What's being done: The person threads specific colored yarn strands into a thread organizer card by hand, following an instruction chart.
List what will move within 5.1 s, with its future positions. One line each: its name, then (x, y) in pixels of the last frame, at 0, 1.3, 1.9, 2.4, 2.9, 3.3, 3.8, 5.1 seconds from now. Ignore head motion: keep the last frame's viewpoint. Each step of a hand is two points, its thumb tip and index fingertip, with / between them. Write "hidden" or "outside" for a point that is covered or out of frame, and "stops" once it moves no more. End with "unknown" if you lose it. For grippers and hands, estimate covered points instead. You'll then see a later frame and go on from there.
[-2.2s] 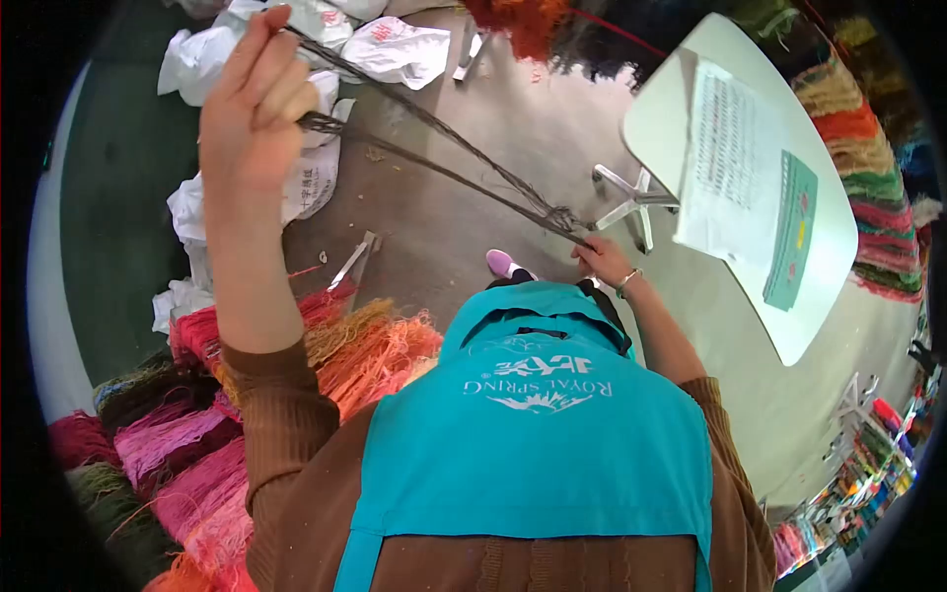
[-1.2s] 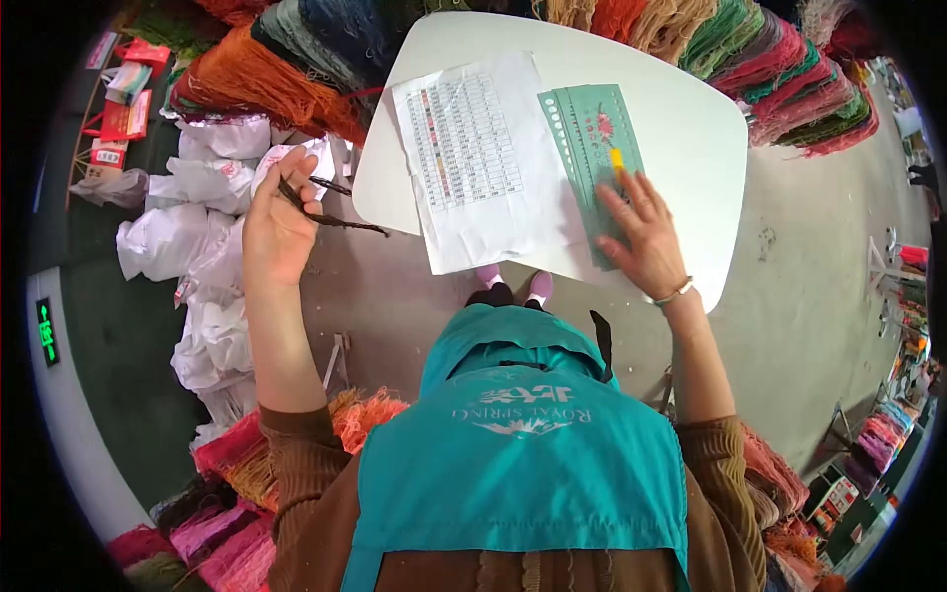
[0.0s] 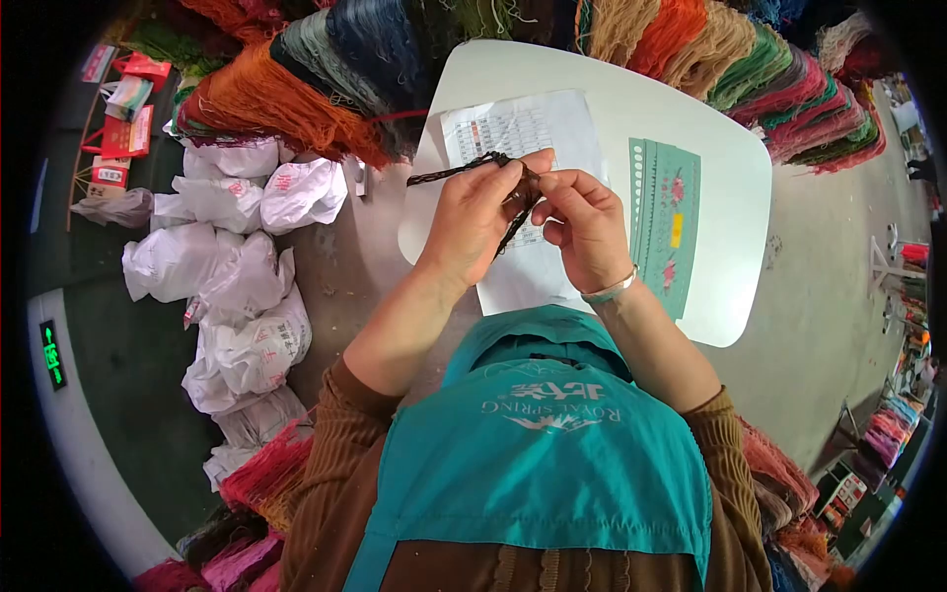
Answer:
dark brown yarn bundle: (521, 181) (500, 157) (213, 323) (581, 157) (602, 150) (599, 145) (602, 131) (620, 131)
green thread organizer cards: (663, 226) (663, 226) (663, 226) (663, 226) (663, 226) (666, 230) (672, 231) (684, 232)
dark yarn strand: hidden (559, 215) (850, 259) (785, 230) (754, 232) (747, 227) (748, 226) (754, 216)
left hand: (514, 165)/(544, 162) (458, 150)/(460, 161) (153, 299)/(159, 301) (629, 171)/(630, 156) (652, 152)/(644, 161) (639, 153)/(637, 156) (644, 150)/(645, 148) (661, 153)/(665, 171)
right hand: (550, 180)/(542, 185) (608, 190)/(600, 194) (916, 259)/(915, 254) (708, 192)/(701, 153) (669, 159)/(664, 156) (664, 150)/(663, 150) (667, 153)/(668, 151) (652, 159)/(657, 142)

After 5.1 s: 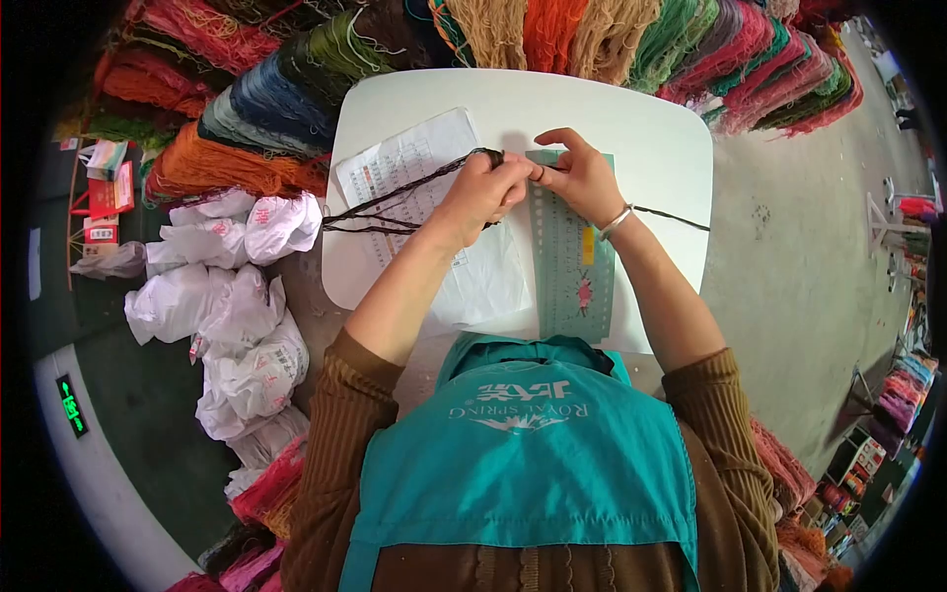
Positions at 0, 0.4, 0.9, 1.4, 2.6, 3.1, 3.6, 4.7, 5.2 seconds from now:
dark brown yarn bundle: (476, 155) (496, 148) (332, 200) (246, 258) (342, 182) (395, 172) (421, 156) (318, 208) (192, 252)
green thread organizer cards: (574, 247) (577, 249) (583, 253) (587, 248) (604, 255) stops
dark yarn strand: (666, 215) (670, 220) (423, 149) (408, 176) (472, 192) stops
dark yarn strand: hidden hidden hidden hidden hidden hidden hidden (430, 167) (705, 143)
left hand: (528, 167)/(539, 184) (542, 175)/(535, 187) (290, 139)/(278, 159) (209, 218)/(216, 211) (348, 114)/(362, 125) (372, 147)/(398, 135) (412, 156)/(438, 140) (269, 156)/(272, 170) (140, 281)/(143, 276)
right hand: (529, 172)/(544, 148) (543, 152)/(542, 131) (545, 171)/(544, 164) (586, 164)/(579, 151) (578, 167)/(580, 158) (425, 167)/(427, 167) (458, 158)/(456, 160) (516, 147)/(506, 152) (879, 155)/(880, 164)

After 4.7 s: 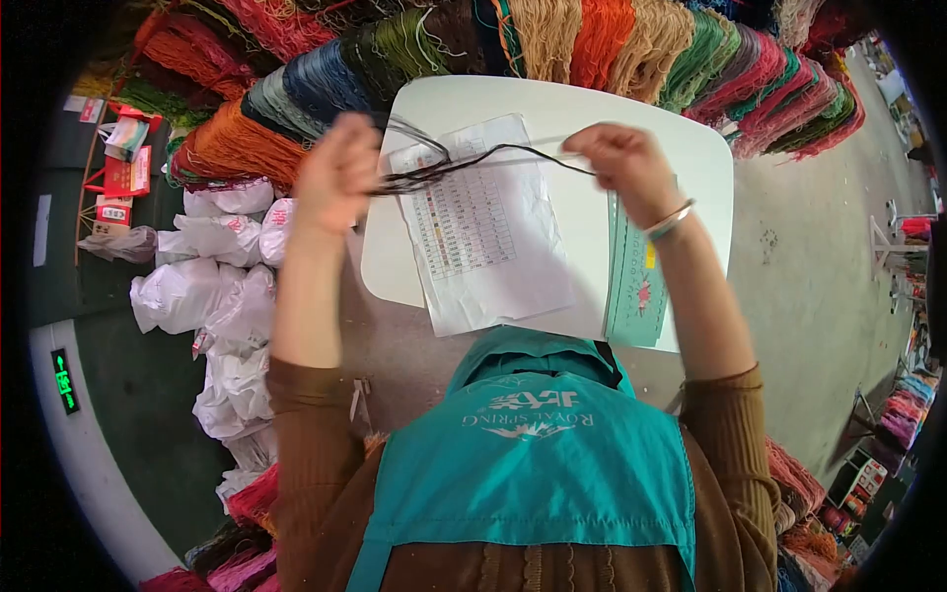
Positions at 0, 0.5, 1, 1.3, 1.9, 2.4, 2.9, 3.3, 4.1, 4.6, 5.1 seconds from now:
dark brown yarn bundle: (388, 181) (215, 234) (211, 249) (461, 123) (576, 168) (597, 160) (600, 156) (600, 157) (593, 152) (605, 151) (378, 138)
dark yarn strand: (511, 151) (727, 162) (844, 294) (801, 237) (722, 243) (734, 242) (730, 241) (727, 241) (723, 238) (731, 238) (529, 133)
left hand: (344, 123)/(346, 136) (157, 255)/(160, 250) (155, 182)/(160, 166) (490, 135)/(506, 131) (622, 178)/(622, 189) (641, 187)/(639, 192) (645, 187)/(632, 189) (640, 184)/(638, 184) (631, 176)/(630, 180) (642, 186)/(640, 188) (341, 77)/(327, 95)
right hand: (586, 143)/(577, 146) (878, 167)/(880, 176) unknown

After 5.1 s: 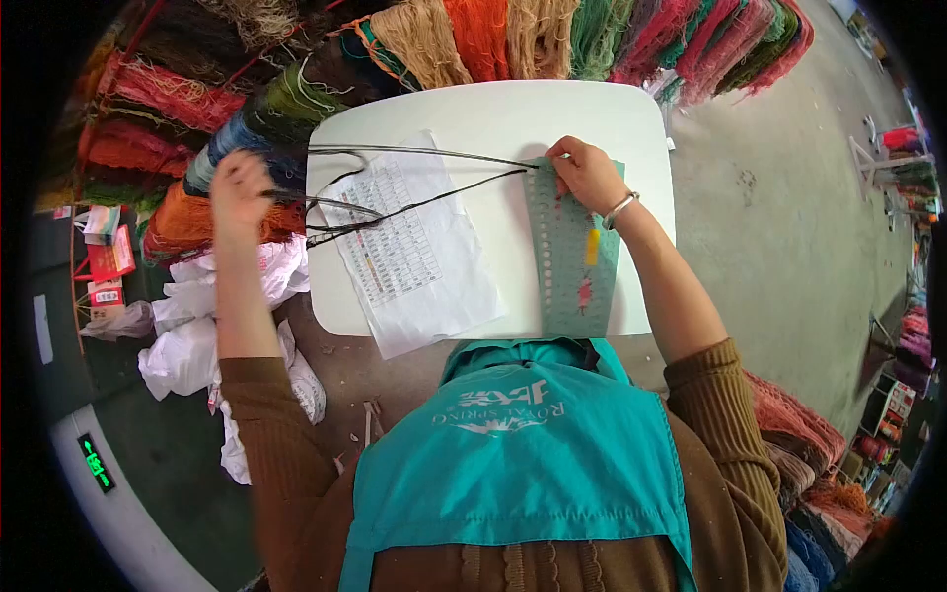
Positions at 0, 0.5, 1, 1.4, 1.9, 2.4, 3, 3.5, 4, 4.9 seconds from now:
dark brown yarn bundle: (289, 195) (354, 198) (445, 200) (441, 194) (440, 189) (266, 208) (232, 251) (308, 176) (557, 32) (419, 76)
dark yarn strand: (422, 149) (446, 171) (334, 201) stops
dark yarn strand: hidden hidden hidden hidden (457, 178) (541, 131) (745, 203) (797, 189) (785, 127) outside
left hand: (242, 152)/(235, 172) (333, 162)/(372, 146) (421, 158)/(483, 153) (426, 165)/(479, 159) (435, 167)/(485, 157) (204, 198)/(203, 212) (126, 250)/(131, 244) (229, 90)/(245, 67) (699, 69)/(699, 48) (501, 73)/(509, 97)
right hand: (560, 163)/(551, 162) (524, 159)/(523, 152) (466, 183)/(465, 187) (476, 188)/(471, 185) (460, 193)/(454, 188) (708, 87)/(708, 92) (919, 178)/(915, 175) unknown

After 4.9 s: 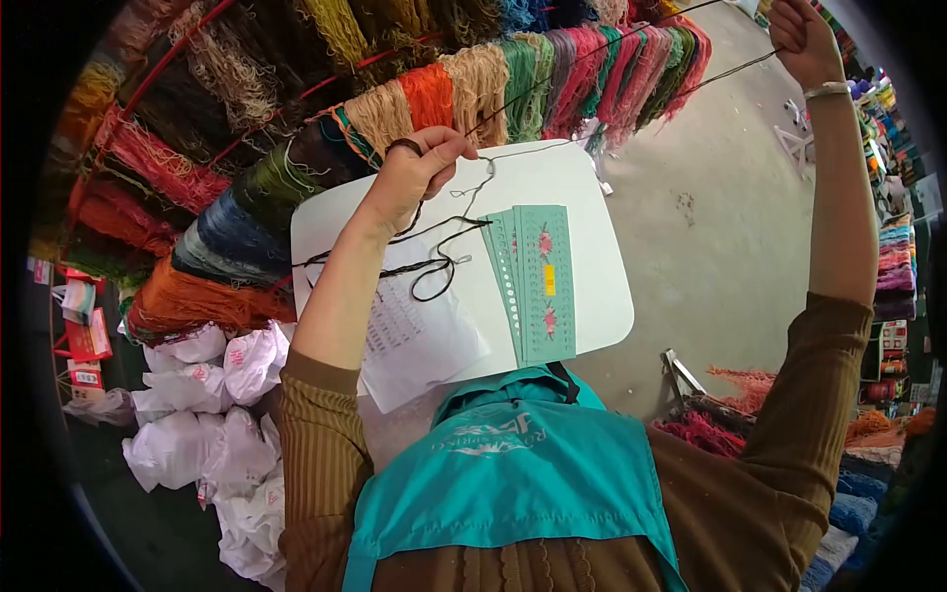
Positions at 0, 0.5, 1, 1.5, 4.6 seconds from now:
dark brown yarn bundle: (402, 148) (384, 168) (378, 177) (363, 149) hidden
dark yarn strand: (621, 37) (658, 39) (805, 168) (835, 270) hidden
left hand: (462, 140)/(469, 159) (430, 175)/(435, 186) (407, 182)/(410, 190) (397, 120)/(420, 109) unknown

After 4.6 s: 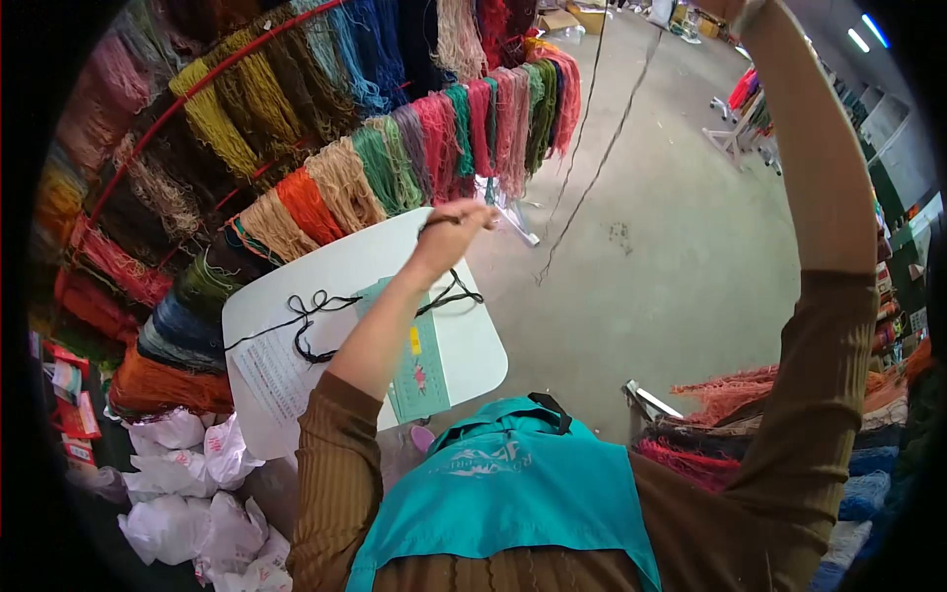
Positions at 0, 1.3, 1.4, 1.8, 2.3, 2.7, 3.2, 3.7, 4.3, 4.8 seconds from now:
dark brown yarn bundle: hidden (404, 251) (370, 249) (76, 303) (264, 277) (319, 269) (321, 294) (324, 308) (328, 300) (335, 294)
dark yarn strand: hidden (626, 135) (650, 130) (637, 144) (352, 247) (382, 267) (365, 275) (433, 277) (447, 282) (446, 282)

